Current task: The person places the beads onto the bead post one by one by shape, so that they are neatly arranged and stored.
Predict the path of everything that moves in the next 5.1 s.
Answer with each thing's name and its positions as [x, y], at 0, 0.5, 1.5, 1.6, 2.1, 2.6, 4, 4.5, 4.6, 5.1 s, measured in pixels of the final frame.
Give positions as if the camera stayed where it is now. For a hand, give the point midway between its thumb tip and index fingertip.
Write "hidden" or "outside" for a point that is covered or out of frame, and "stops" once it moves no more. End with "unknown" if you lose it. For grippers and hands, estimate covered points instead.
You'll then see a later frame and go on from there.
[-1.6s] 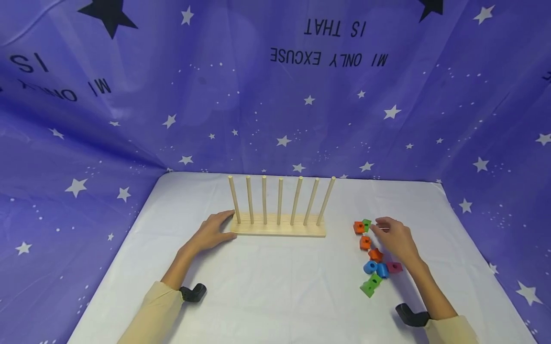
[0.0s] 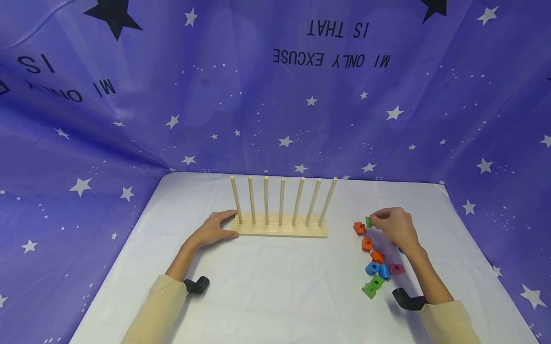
green triangular bead: [368, 222] [333, 207] [233, 175] [230, 174] [232, 174] [233, 181] [241, 221] stops
right hand: [371, 219] [338, 205] [233, 174] [230, 174] [231, 174] [233, 180] [252, 226] [309, 250] [325, 255] [379, 290]

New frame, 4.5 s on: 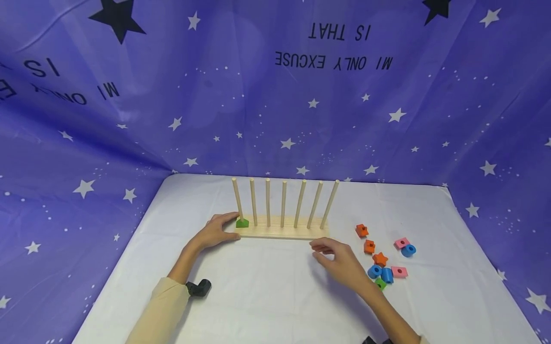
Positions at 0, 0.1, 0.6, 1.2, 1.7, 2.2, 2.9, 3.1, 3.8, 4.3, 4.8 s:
green triangular bead: [372, 294] [372, 294] [372, 294] [370, 287] [355, 281] [336, 263] [281, 208] [270, 195] [234, 177] [235, 179] [238, 197]
right hand: [310, 252] [327, 257] [382, 293] [367, 295] [355, 288] [334, 266] [278, 211] [266, 198] [230, 177] [231, 180] [236, 197]

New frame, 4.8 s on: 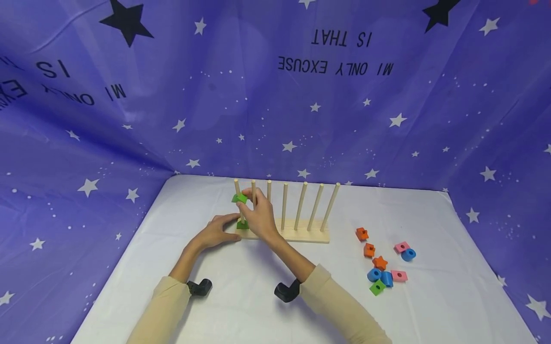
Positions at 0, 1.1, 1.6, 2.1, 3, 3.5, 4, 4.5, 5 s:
green triangular bead: [239, 198] [243, 221] stops
green triangular bead: [377, 288] [377, 288] [377, 288] [377, 286] [376, 283] [384, 270] [350, 235] [298, 204] [247, 179]
right hand: [237, 198] [248, 223] [295, 235] [363, 275] [375, 290] [383, 276] [347, 237] [294, 205] [243, 181]

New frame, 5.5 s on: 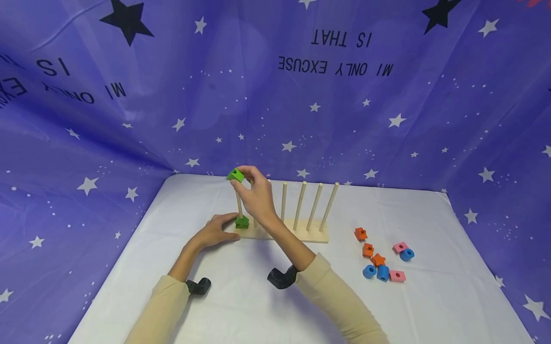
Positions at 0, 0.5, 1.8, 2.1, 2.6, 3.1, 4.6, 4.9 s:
green triangular bead: [236, 176] [237, 183] [242, 216] stops
orange star bead: [361, 234] [361, 234] [361, 234] [361, 234] [362, 233] [362, 229] [258, 175] [251, 176]
right hand: [232, 175] [233, 182] [268, 229] [314, 226] [363, 233] [362, 232] [256, 176] [249, 176]

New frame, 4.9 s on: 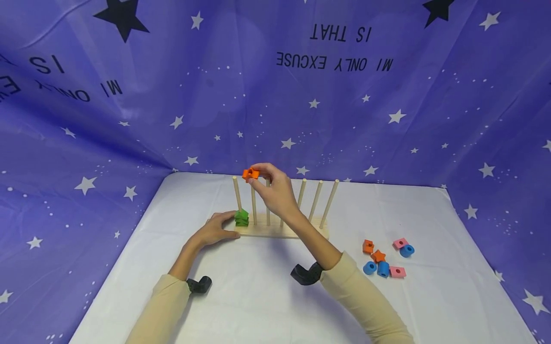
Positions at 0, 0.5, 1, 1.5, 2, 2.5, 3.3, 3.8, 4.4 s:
orange star bead: [251, 174] [253, 183] [255, 212] [255, 219] stops
right hand: [248, 174] [250, 184] [252, 211] [254, 220] [254, 222] [261, 221] [361, 237] [369, 247] [364, 241]

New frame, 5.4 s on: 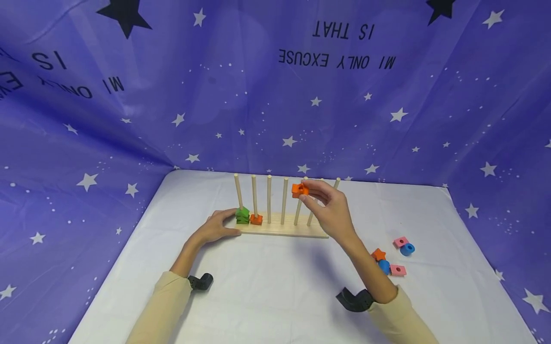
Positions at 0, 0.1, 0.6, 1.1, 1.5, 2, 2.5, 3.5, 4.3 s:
orange star bead: [300, 191] [289, 186] [253, 172] [253, 177] [255, 196] [255, 214] stops
orange star bead: [379, 254] [379, 254] [379, 254] [379, 254] [379, 254] [379, 254] [379, 254] [378, 253] [376, 243]
right hand: [300, 190] [289, 185] [252, 171] [252, 175] [253, 196] [254, 214] [277, 223] [380, 251] [371, 244]

